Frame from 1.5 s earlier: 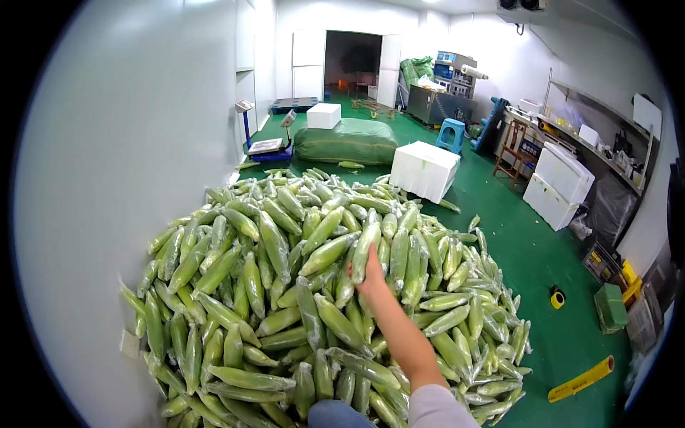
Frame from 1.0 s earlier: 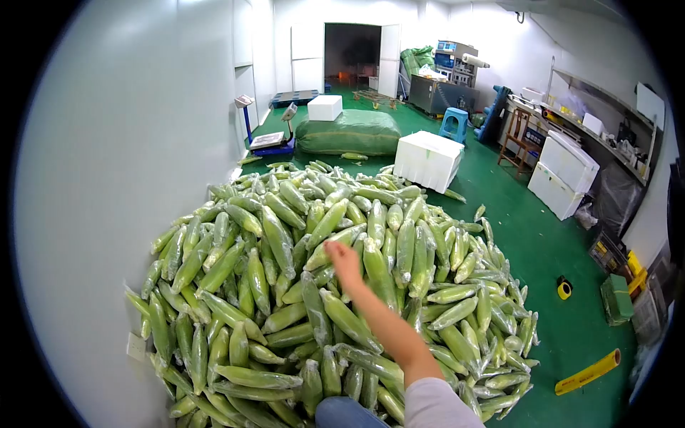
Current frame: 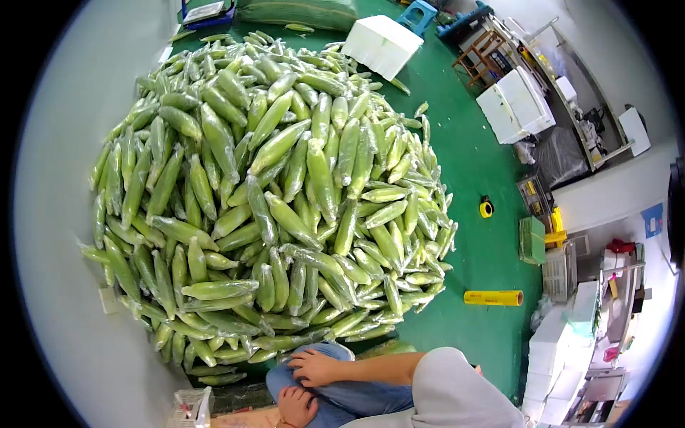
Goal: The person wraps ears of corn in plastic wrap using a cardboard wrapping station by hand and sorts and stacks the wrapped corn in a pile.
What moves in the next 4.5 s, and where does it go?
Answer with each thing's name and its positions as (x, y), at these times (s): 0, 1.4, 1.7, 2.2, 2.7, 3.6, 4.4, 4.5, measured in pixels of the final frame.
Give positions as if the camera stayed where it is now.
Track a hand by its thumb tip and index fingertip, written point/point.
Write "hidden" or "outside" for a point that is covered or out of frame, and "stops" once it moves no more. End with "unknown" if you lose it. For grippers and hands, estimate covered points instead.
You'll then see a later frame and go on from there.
bunch of plastic-wrapped corn ears: hidden hidden hidden hidden (401, 75) (377, 134) (382, 106) (383, 98)
left hand: (314, 399)/(310, 396) (485, 322)/(473, 325) (493, 285)/(485, 293) (505, 152)/(494, 158) (520, 129)/(516, 139) (377, 137)/(374, 167) (383, 113)/(378, 130) (385, 103)/(377, 120)
right hand: (305, 383)/(300, 378) (550, 305)/(548, 300) (568, 265)/(564, 261) (550, 145)/(544, 146) (491, 74)/(486, 76) (375, 119)/(358, 122) (375, 101)/(357, 113) (375, 94)/(357, 103)

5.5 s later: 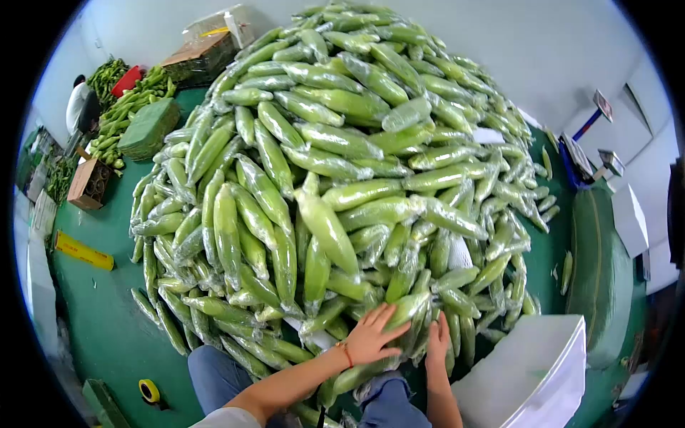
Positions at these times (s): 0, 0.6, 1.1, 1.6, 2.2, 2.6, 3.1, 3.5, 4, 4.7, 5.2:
bunch of plastic-wrapped corn ears: (345, 107) (345, 107) (342, 105) (360, 112) (402, 271) (415, 286) hidden hidden hidden hidden hidden
bunch of plastic-wrapped corn ears: hidden hidden hidden hidden (327, 82) (327, 82) (317, 78) (333, 113) (406, 176) (418, 330) (417, 341)
left hand: (399, 349)/(407, 323) (330, 115)/(305, 98) (323, 88)/(295, 96) (363, 130)/(338, 111) (398, 322)/(394, 290) (340, 117)/(315, 103) (304, 81)/(314, 94) (325, 121)/(316, 114) (393, 202)/(388, 174) (381, 364)/(396, 352) (233, 427)/(236, 407)
right hand: (433, 324)/(441, 312) (351, 76)/(361, 57) (341, 78)/(347, 59) (367, 129)/(372, 88) (405, 311)/(432, 273) (365, 98)/(369, 79) (327, 97)/(332, 77) (363, 137)/(360, 109) (412, 233)/(432, 209) (405, 357)/(435, 344) (409, 411)/(432, 380)

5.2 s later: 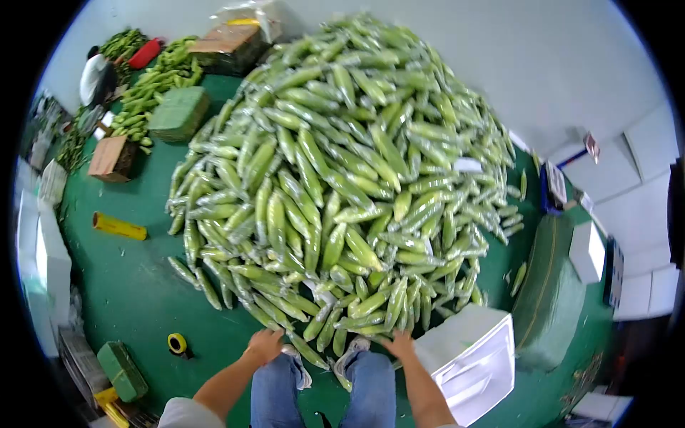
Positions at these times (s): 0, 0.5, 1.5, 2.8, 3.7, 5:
left hand: (283, 347)/(284, 334) outside (81, 310)/(84, 311) (97, 113)/(99, 115) (199, 31)/(203, 29) (180, 63)/(180, 62)
right hand: (379, 343)/(394, 328) (293, 418)/(319, 404) (88, 209)/(99, 206) (130, 104)/(129, 113) (223, 26)/(227, 23) (228, 52)/(230, 53)

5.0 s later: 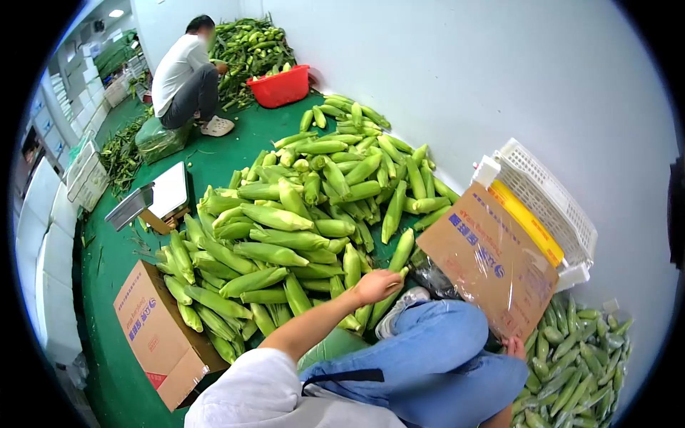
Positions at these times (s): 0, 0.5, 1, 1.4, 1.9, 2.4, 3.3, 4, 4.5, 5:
green ear of corn: (293, 201) (294, 197) (295, 192) (515, 263) (524, 256) (514, 258) (529, 242) (543, 254) (529, 263) (590, 304)

